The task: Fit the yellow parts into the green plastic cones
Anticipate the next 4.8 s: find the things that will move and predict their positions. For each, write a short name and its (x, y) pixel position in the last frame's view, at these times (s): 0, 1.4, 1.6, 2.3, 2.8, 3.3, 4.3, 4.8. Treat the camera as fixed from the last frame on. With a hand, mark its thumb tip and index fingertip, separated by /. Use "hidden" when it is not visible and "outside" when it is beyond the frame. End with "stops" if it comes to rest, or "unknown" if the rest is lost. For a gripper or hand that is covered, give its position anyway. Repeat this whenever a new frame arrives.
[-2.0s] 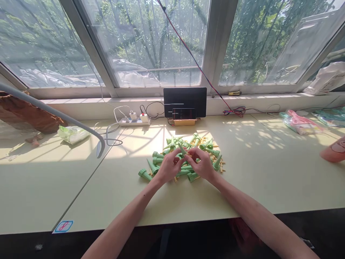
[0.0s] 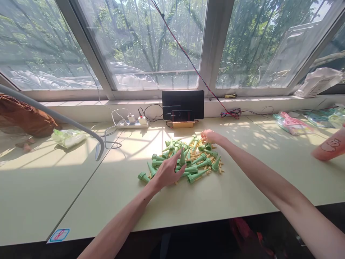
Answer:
green plastic cone: (182, 158) (171, 150) (172, 149) (174, 149) (176, 150) stops
small yellow plastic part: (203, 137) (188, 148) (188, 150) (188, 151) (182, 154) stops
left hand: (184, 165)/(184, 149) (180, 155)/(178, 154) (180, 155)/(179, 153) (181, 155)/(181, 154) (182, 156)/(183, 154) stops
right hand: (203, 139)/(203, 139) (189, 152)/(189, 151) (188, 152)/(188, 152) (188, 152)/(187, 153) (185, 155)/(183, 154) (184, 156)/(182, 155) (184, 156)/(185, 161) (185, 156)/(184, 160)

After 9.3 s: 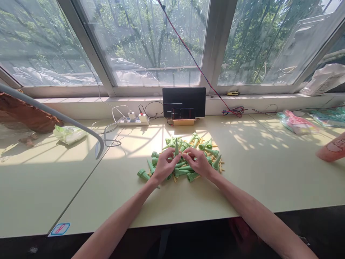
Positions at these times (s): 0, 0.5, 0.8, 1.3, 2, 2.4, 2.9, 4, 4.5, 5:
green plastic cone: (176, 149) (176, 149) (176, 149) (177, 149) (177, 149) (177, 149) (177, 149) (178, 149) (178, 150) (182, 155)
right hand: (184, 155)/(184, 157) (184, 156)/(184, 156) (183, 155)/(184, 157) (184, 155)/(185, 158) (183, 155)/(186, 159) (184, 155)/(185, 157) (184, 155)/(184, 157) (184, 155)/(185, 159) (187, 150)/(186, 150) (184, 151)/(191, 156)

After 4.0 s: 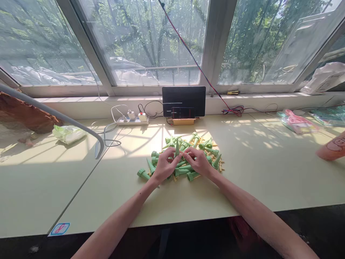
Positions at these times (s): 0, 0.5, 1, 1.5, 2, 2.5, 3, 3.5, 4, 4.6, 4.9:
green plastic cone: (177, 149) (177, 150) (182, 155) (216, 134) (217, 139) stops
green plastic cone: (217, 163) (217, 163) (217, 163) (217, 163) (217, 163) (217, 163) (208, 170) (217, 183) (219, 186) (201, 170) (184, 155)
left hand: (181, 154)/(183, 154) (182, 155)/(181, 155) (183, 160)/(185, 155) (183, 161)/(185, 157) (183, 163)/(186, 161) (183, 163)/(186, 161) (183, 163)/(186, 161) (204, 199)/(200, 187) (203, 190)/(205, 192) (189, 167)/(192, 165) (175, 151)/(175, 151)
right hand: (183, 154)/(185, 158) (187, 150)/(185, 150) (184, 150)/(191, 156) (218, 126)/(220, 129) (216, 131)/(219, 135) (225, 126)/(226, 128) (196, 137)/(198, 144) (198, 141)/(199, 148) (197, 139)/(198, 141) (201, 138)/(203, 146) (192, 149)/(192, 148)

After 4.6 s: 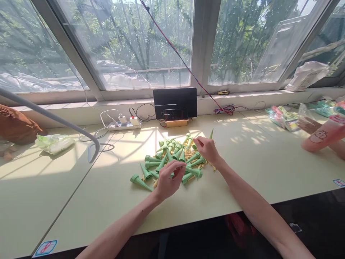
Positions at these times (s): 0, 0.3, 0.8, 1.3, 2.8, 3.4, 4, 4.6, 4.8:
green plastic cone: (194, 172) (176, 158) (174, 153) (171, 152) (161, 148) (164, 148) (165, 148) stops
left hand: (183, 169)/(187, 167) (169, 154)/(169, 154) (167, 151)/(164, 146) (174, 153)/(177, 152) (170, 150)/(166, 155) (173, 151)/(169, 157) stops
right hand: (194, 139)/(197, 147) (186, 151)/(186, 149) (179, 160)/(177, 148) (180, 159)/(175, 149) (189, 151)/(188, 153) (188, 155)/(188, 158) stops

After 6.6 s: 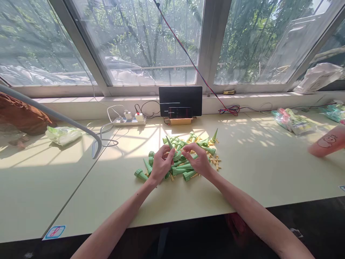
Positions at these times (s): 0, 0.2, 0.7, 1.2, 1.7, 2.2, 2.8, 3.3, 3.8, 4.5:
green plastic cone: (170, 144) (170, 144) (171, 144) (174, 146) (175, 147) (177, 150) (180, 153) (181, 156) (182, 156) (185, 148)
small yellow plastic part: (182, 150) (182, 150) (181, 151) (181, 152) (181, 153) (183, 152) (184, 151) (185, 150) (186, 149) (190, 146)
left hand: (176, 149)/(174, 153) (177, 150)/(175, 153) (178, 151)/(176, 153) (179, 153)/(178, 151) (179, 154)/(178, 151) (179, 156)/(179, 152) (181, 158)/(183, 151) (178, 152)/(177, 162) (182, 159)/(180, 160) (178, 154)/(179, 152)
right hand: (183, 152)/(183, 152) (183, 153)/(183, 152) (183, 154)/(184, 153) (184, 155)/(183, 153) (183, 154)/(183, 156) (185, 153)/(185, 156) (185, 150)/(186, 153) (187, 150)/(188, 154) (187, 149)/(187, 153) (190, 146)/(189, 150)

